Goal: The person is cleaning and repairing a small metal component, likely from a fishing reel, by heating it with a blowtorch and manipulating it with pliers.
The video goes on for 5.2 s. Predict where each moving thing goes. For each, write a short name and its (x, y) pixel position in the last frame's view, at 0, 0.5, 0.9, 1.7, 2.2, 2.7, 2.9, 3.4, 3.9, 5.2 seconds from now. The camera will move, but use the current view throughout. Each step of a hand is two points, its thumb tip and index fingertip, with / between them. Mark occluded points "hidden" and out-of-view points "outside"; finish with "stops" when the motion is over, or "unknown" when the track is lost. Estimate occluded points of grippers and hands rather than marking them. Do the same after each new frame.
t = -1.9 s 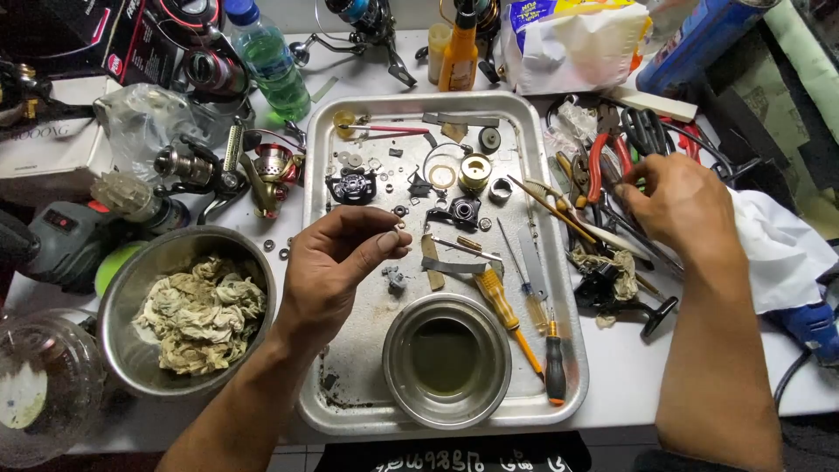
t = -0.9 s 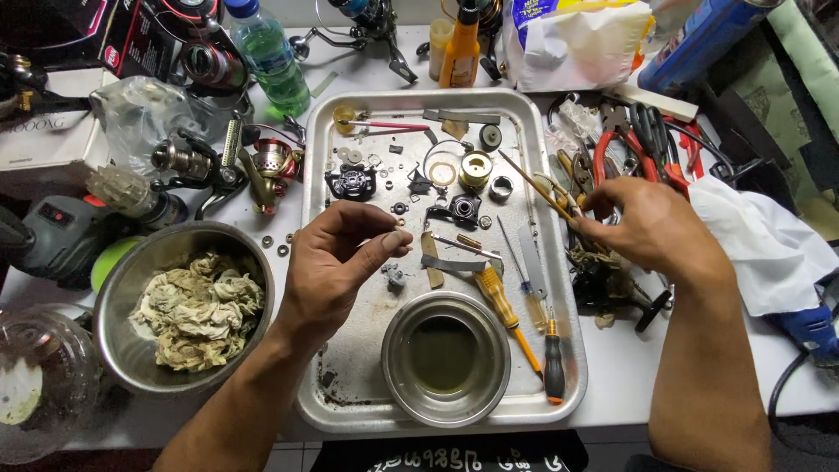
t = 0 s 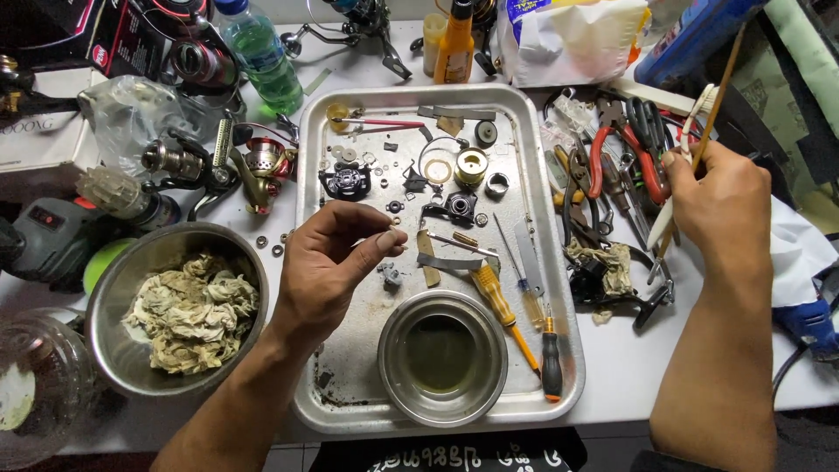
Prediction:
small metal ring bearing: (396, 222) (393, 222) (392, 222) (395, 222) (398, 225) (398, 230) (396, 229) (398, 228) (413, 244) (392, 227)
toothbrush and thin paintbrush bunch: (687, 164) (656, 152) (638, 150) (672, 140) (674, 140) (597, 160) (577, 166) (552, 169) stops
left hand: (394, 241)/(386, 224) (392, 243)/(385, 225) (392, 243)/(385, 226) (397, 245)/(389, 228) (399, 244)/(395, 229) (396, 243)/(394, 227) (389, 239)/(392, 222) (392, 239)/(393, 222) (409, 255)/(406, 237) (391, 242)/(386, 226)
right hand: (673, 154)/(681, 163) (632, 136)/(625, 135) (614, 143)/(615, 143) (664, 116)/(661, 125) (655, 124)/(657, 134) (578, 136)/(595, 147) (568, 155)/(582, 150) (558, 171)/(576, 165) (584, 160)/(594, 159) (689, 182)/(693, 178)

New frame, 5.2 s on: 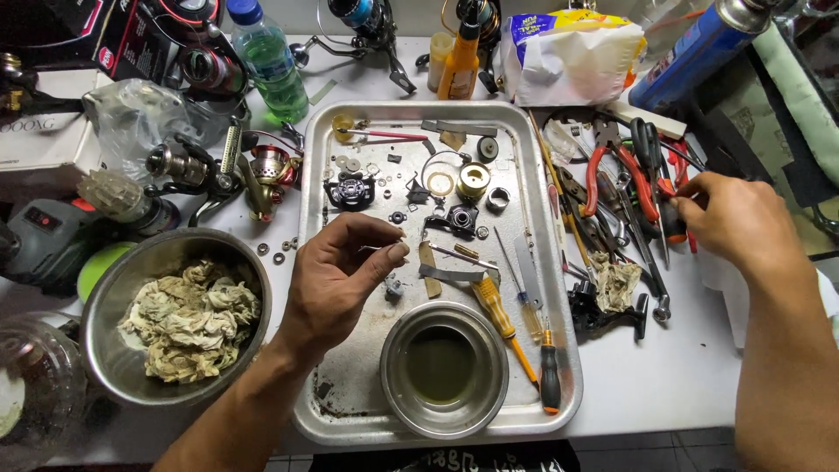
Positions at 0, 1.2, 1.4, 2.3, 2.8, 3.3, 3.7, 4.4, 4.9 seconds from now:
small metal ring bearing: (402, 239) (404, 233) (404, 233) (402, 233) (402, 240) (413, 247) (418, 250) (416, 254) (426, 262)
yellow-handled needle-nose pliers: (577, 210) (577, 210) (577, 210) (577, 210) (577, 210) (572, 203) (604, 198) (634, 188) hidden
dark metal nippers: (603, 229) (600, 233) (599, 233) (649, 187) (629, 168) hidden hidden hidden hidden
left hand: (402, 253)/(397, 237) (401, 254)/(396, 237) (400, 254)/(395, 236) (400, 254)/(393, 236) (403, 254)/(398, 238) (411, 264)/(411, 244) (414, 266)/(416, 247) (414, 266)/(406, 250) (425, 276)/(422, 258)
right hand: (681, 203)/(684, 199) (590, 229)/(593, 217) (586, 244)/(610, 238) (690, 213)/(709, 229) (610, 198)/(621, 195) (567, 200)/(588, 199) (589, 193)/(614, 209) (616, 165)/(624, 165) (631, 182)/(666, 127)

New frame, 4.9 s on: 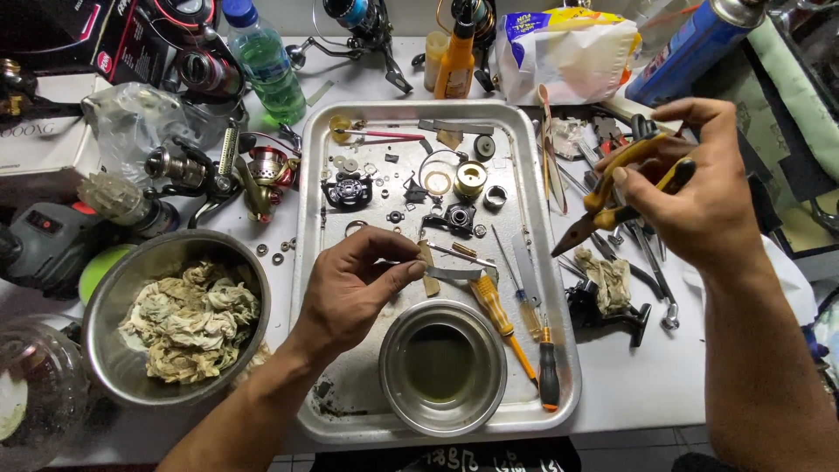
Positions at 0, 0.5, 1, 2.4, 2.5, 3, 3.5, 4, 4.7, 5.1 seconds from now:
small metal ring bearing: (422, 258) hidden hidden (404, 261) (404, 262) (400, 257) (397, 261) (397, 264) (394, 211) (379, 139)
yellow-handled needle-nose pliers: (607, 203) (458, 237) (454, 252) (468, 279) (467, 280) (466, 287) (462, 292) (459, 293) (449, 269) (426, 250)
left hand: (421, 272)/(418, 254) (424, 283)/(419, 268) (409, 258)/(405, 249) (401, 264)/(402, 250) (402, 265)/(404, 251) (401, 264)/(401, 244) (403, 273)/(409, 246) (402, 277)/(405, 249) (425, 271)/(406, 204) (458, 257)/(438, 212)
right hand: (625, 176)/(659, 120) (499, 203)/(540, 169) (460, 270)/(455, 217) (495, 295)/(460, 263) (495, 299)/(458, 266) (490, 308)/(462, 282) (472, 308)/(455, 284) (481, 316)/(448, 284) (471, 299)/(455, 275) (426, 262)/(445, 176)

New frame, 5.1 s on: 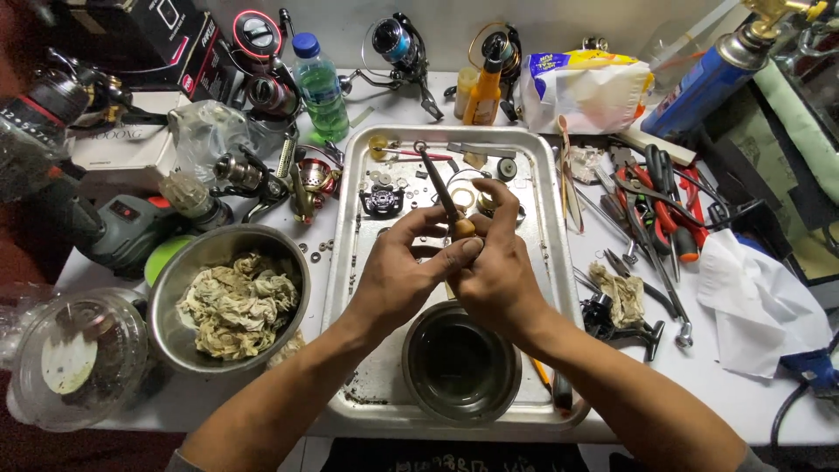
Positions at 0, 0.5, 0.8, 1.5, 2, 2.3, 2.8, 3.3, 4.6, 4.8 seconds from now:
small metal ring bearing: (419, 147) (412, 125) (437, 109) (400, 122) (363, 112) (361, 111) (362, 111) (374, 117) (490, 202) (492, 209)
yellow-handled needle-nose pliers: (460, 226) (452, 210) (459, 204) (388, 208) (358, 202) (355, 203) (359, 202) (367, 206) (428, 252) (428, 258)
red-handled combination pliers: (628, 176) (628, 176) (628, 176) (628, 176) (621, 179) (623, 175) (670, 164) (744, 127) (676, 219) (646, 259)
left hand: (483, 247)/(466, 212) (478, 234)/(468, 189) (487, 237)/(477, 189) (399, 225)/(405, 209) (379, 215)/(382, 205) (377, 216)/(380, 205) (381, 213)/(385, 208) (389, 218)/(390, 209) (439, 272)/(423, 267) (440, 279)/(425, 270)
right hand: (452, 257)/(473, 182) (449, 277)/(500, 165) (448, 271)/(501, 164) (619, 157)/(639, 149) (614, 165)/(653, 150) (609, 173)/(659, 169) (672, 149)/(691, 156) (755, 118)/(755, 126) (555, 238)/(564, 194) (497, 225)/(488, 190)

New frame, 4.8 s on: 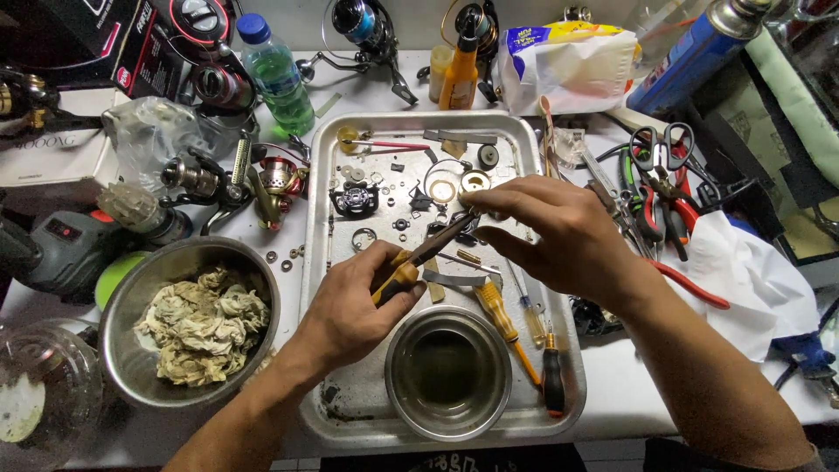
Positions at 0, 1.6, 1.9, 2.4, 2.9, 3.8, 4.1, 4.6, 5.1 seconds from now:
small metal ring bearing: (475, 211) (442, 179) (440, 177) (440, 177) (445, 180) stops
yellow-handled needle-nose pliers: (408, 267) (386, 255) (386, 254) (388, 255) (393, 256) stops
blue gas canister blowtorch: (692, 56) (776, 273) (700, 358) (667, 330) (671, 336) (670, 335) (670, 334) (672, 335) (666, 341)
left hand: (421, 291)/(405, 280) (408, 277)/(395, 266) (407, 274)/(392, 268) (412, 275)/(395, 271) (414, 277)/(399, 271) stops
right hand: (480, 234)/(468, 197) (831, 248)/outside (699, 349)/(770, 309) (655, 331)/(741, 327) outside/(836, 322) outside/(825, 333) outside/(816, 335) outside/(825, 319) (732, 342)/(698, 317)

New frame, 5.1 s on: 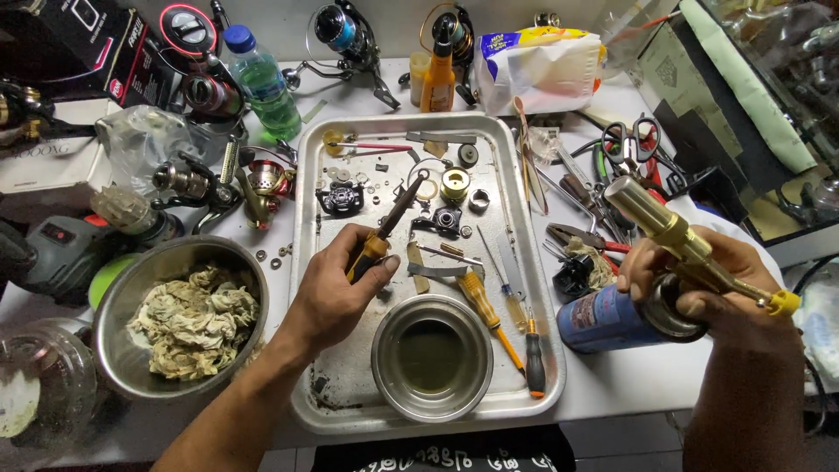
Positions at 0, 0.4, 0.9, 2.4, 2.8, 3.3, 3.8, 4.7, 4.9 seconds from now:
small metal ring bearing: (423, 173) (425, 172) (470, 138) (559, 100) (556, 105) (553, 98) (549, 94) (549, 100) (552, 101)
yellow-handled needle-nose pliers: (376, 244) (377, 244) (405, 220) (461, 173) (461, 173) (458, 171) (457, 176) (465, 187) (467, 188)
red-handled combination pliers: (591, 241) (591, 241) (591, 241) (591, 241) (591, 240) (595, 240) (628, 229) (684, 143) (684, 150)
left hand: (396, 261)/(383, 259) (395, 263)/(384, 259) (424, 247)/(406, 233) (472, 202)/(438, 161) (471, 203)/(438, 168) (467, 198)/(437, 170) (471, 210)/(450, 183) (477, 210)/(469, 214) (479, 213)/(473, 216)
right hand: (679, 300)/(653, 284) (705, 307)/(645, 269) (721, 345)/(715, 220) (614, 208)/(637, 219) (655, 281)/(630, 235) (642, 292)/(625, 243) (676, 260)/(679, 251) (671, 185)/(703, 150) (656, 173)/(705, 154)

